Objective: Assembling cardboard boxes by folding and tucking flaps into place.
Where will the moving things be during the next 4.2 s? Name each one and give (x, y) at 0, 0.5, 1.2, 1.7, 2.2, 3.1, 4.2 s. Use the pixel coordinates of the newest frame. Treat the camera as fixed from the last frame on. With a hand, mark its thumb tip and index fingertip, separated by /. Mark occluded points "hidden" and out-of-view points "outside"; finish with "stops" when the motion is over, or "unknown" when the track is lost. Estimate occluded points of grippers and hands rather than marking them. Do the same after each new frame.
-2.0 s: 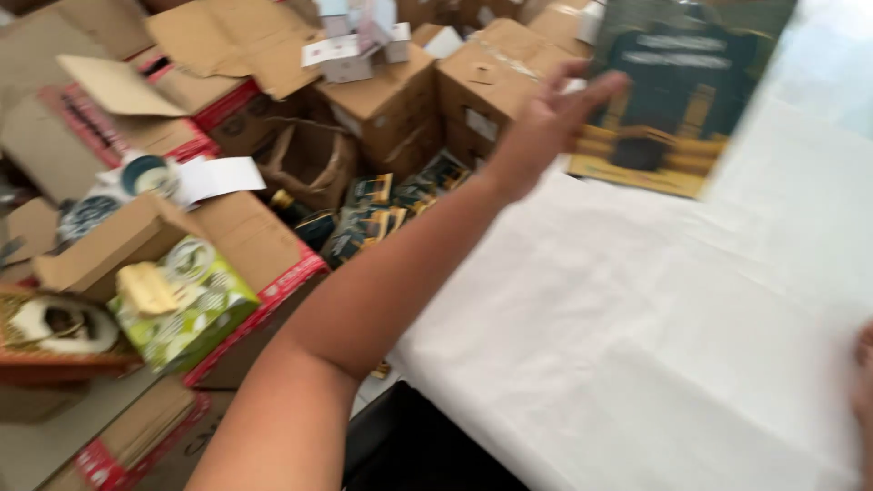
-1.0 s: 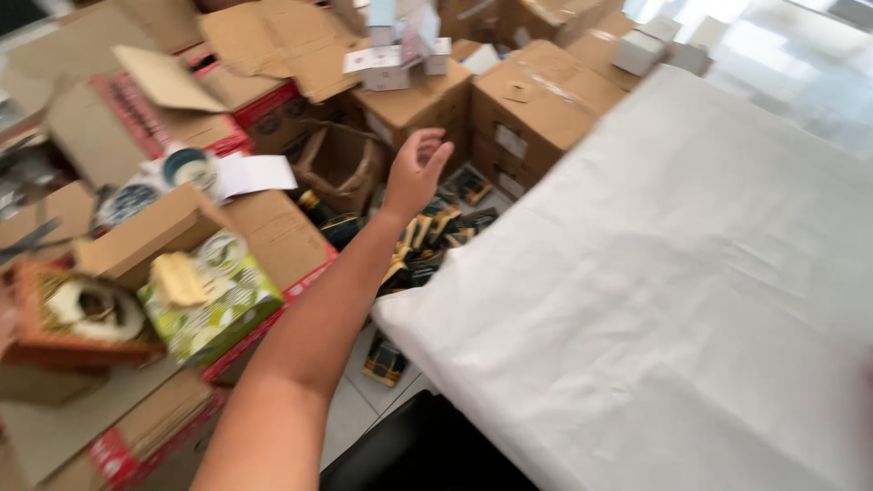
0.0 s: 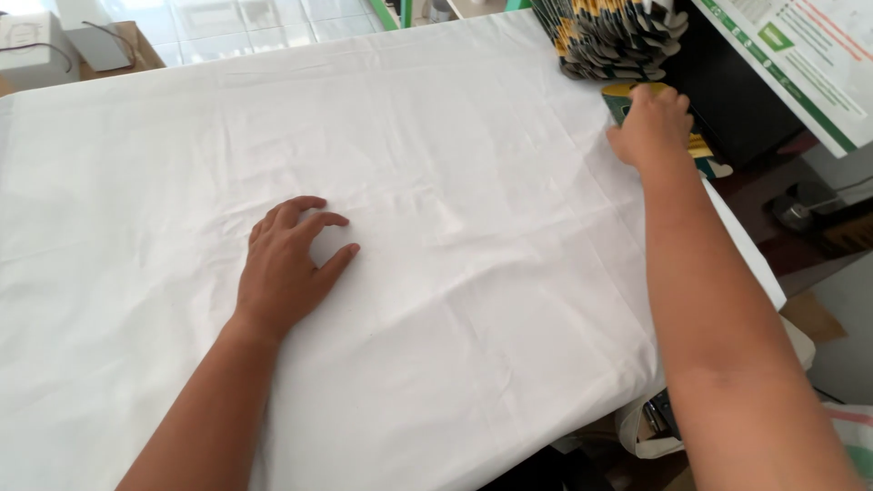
green and gold gift box: (671, 128) (660, 120) (79, 260) (126, 267) outside (93, 208) outside
left hand: (349, 250)/(344, 228) (328, 246)/(330, 229) (191, 202)/(187, 202) (208, 206)/(197, 204) (131, 259)/(134, 149) (248, 215)/(208, 166) (294, 236)/(236, 184)
right hand: (609, 127)/(636, 96) (632, 132)/(629, 139) (294, 169)/(286, 189) (347, 149)/(331, 168) (316, 189)/(318, 177) (318, 192)/(310, 132) (260, 214)/(247, 178)

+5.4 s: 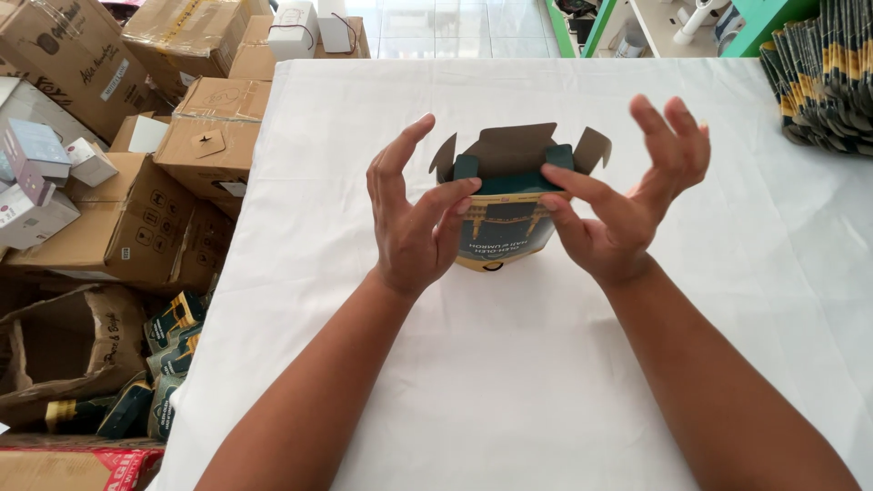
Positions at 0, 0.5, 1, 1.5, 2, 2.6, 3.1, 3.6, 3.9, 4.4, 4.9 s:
green and gold gift box: (507, 198) (509, 202) (502, 196) (505, 198) (506, 195) (511, 198) (502, 203) (506, 206) (497, 212) (497, 205) (497, 204)
left hand: (455, 191)/(474, 183) (453, 198)/(469, 185) (501, 237)/(506, 206) (495, 232)/(484, 197) (498, 235)/(496, 212) (502, 236)/(496, 219) (441, 178)/(418, 114) (523, 273)/(513, 226) (525, 279)/(521, 225) (514, 263)/(514, 236) (509, 256)/(509, 220)
right hand: (554, 197)/(544, 172) (560, 215)/(561, 183) (505, 245)/(542, 180) (509, 224)/(515, 191) (509, 231)/(499, 217) (518, 228)/(528, 222) (519, 259)/(557, 211) (534, 219)/(513, 214) (530, 246)/(525, 231) (530, 243)/(537, 222) (520, 240)/(522, 220)

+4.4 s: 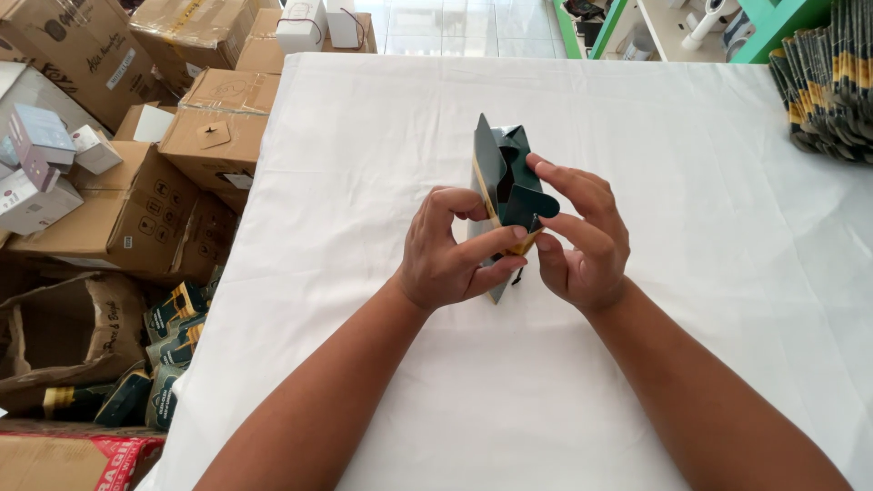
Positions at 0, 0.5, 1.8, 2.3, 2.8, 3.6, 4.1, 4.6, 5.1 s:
green and gold gift box: (507, 202) (507, 201) (513, 173) (522, 190) (521, 193) (521, 191) (503, 169) (500, 188) (499, 183)
left hand: (522, 260)/(523, 234) (518, 253)/(519, 217) (484, 206)/(465, 190) (501, 218)/(482, 200) (501, 217)/(484, 200) (502, 217)/(489, 200) (479, 194)/(485, 167) (507, 205)/(503, 197) (506, 203)/(507, 201)
right hand: (540, 240)/(548, 219) (530, 237)/(533, 217) (500, 249)/(494, 220) (501, 205)/(517, 205) (510, 190)/(521, 199) (516, 190)/(528, 213) (595, 165)/(545, 133) (524, 199)/(519, 167) (528, 188)/(533, 187)

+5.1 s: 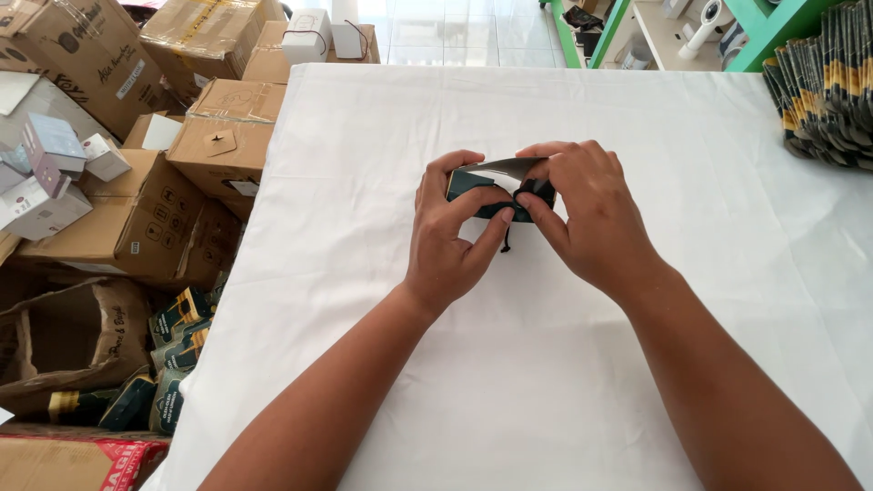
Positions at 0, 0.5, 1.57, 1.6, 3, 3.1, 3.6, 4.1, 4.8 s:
green and gold gift box: (499, 188) (500, 197) (495, 193) (495, 193) (507, 177) (510, 175) (521, 204) (516, 199) (498, 186)
left hand: (506, 208)/(507, 205) (508, 212)/(505, 211) (504, 202)/(500, 204) (504, 202)/(500, 205) (491, 222)/(458, 133) (533, 253)/(451, 130) (538, 268)/(519, 211) (534, 257)/(518, 197) (527, 243)/(494, 186)
right hand: (526, 193)/(532, 192) (528, 189)/(545, 192) (521, 215)/(528, 189) (520, 215)/(528, 190) (514, 224)/(533, 166) (529, 230)/(531, 171) (544, 210)/(542, 135) (541, 173)/(543, 133) (528, 206)/(508, 147)

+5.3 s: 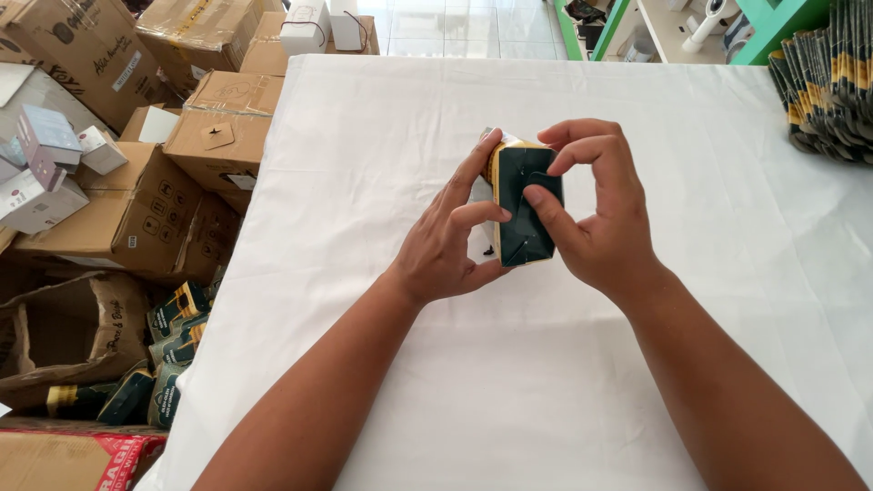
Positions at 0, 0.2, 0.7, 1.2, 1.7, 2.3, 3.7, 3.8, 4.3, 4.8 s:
green and gold gift box: (522, 200) (525, 198) (522, 200) (522, 201) (500, 173) (499, 178) (516, 142) (506, 156) (531, 170) (510, 184)
left hand: (526, 248)/(503, 214) (529, 253)/(499, 211) (526, 250)/(500, 212) (528, 248)/(506, 213) (485, 193)/(461, 140) (474, 195)/(477, 170) (525, 250)/(483, 131) (510, 242)/(474, 131) (490, 221)/(476, 156) (514, 226)/(463, 155)
right hand: (538, 184)/(558, 171) (556, 170)/(567, 165) (554, 171)/(531, 164) (542, 176)/(538, 168) (531, 198)/(548, 131) (524, 200)/(540, 152) (532, 179)/(550, 109) (518, 201)/(506, 145) (557, 169)/(597, 112) (564, 166)/(570, 153)

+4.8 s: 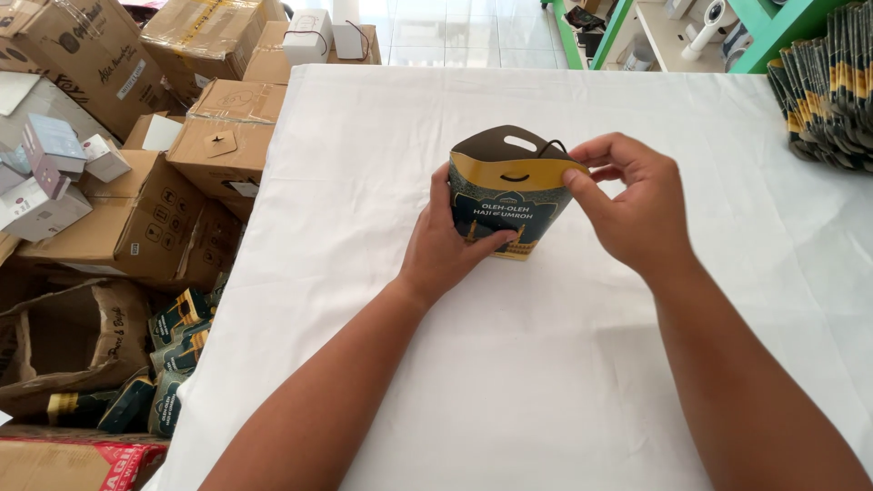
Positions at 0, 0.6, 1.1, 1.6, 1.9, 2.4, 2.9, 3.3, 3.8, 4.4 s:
green and gold gift box: (510, 194) (527, 209) (510, 203) (500, 209) (502, 208) (507, 206) (513, 201) (513, 205) (505, 205) (518, 212)
left hand: (514, 235)/(463, 165) (523, 253)/(483, 180) (526, 258)/(465, 166) (493, 215)/(482, 176) (486, 212)/(485, 181) (485, 208)/(478, 196) (501, 213)/(504, 196) (496, 212)/(470, 190) (493, 210)/(470, 178) (509, 217)/(470, 156)
right hand: (564, 176)/(569, 163) (577, 183)/(571, 194) (555, 186)/(542, 185) (531, 202)/(534, 170) (533, 204)/(538, 162) (535, 206)/(549, 175) (518, 211)/(511, 188) (537, 207)/(557, 177) (531, 209)/(560, 171) (530, 195)/(538, 169)

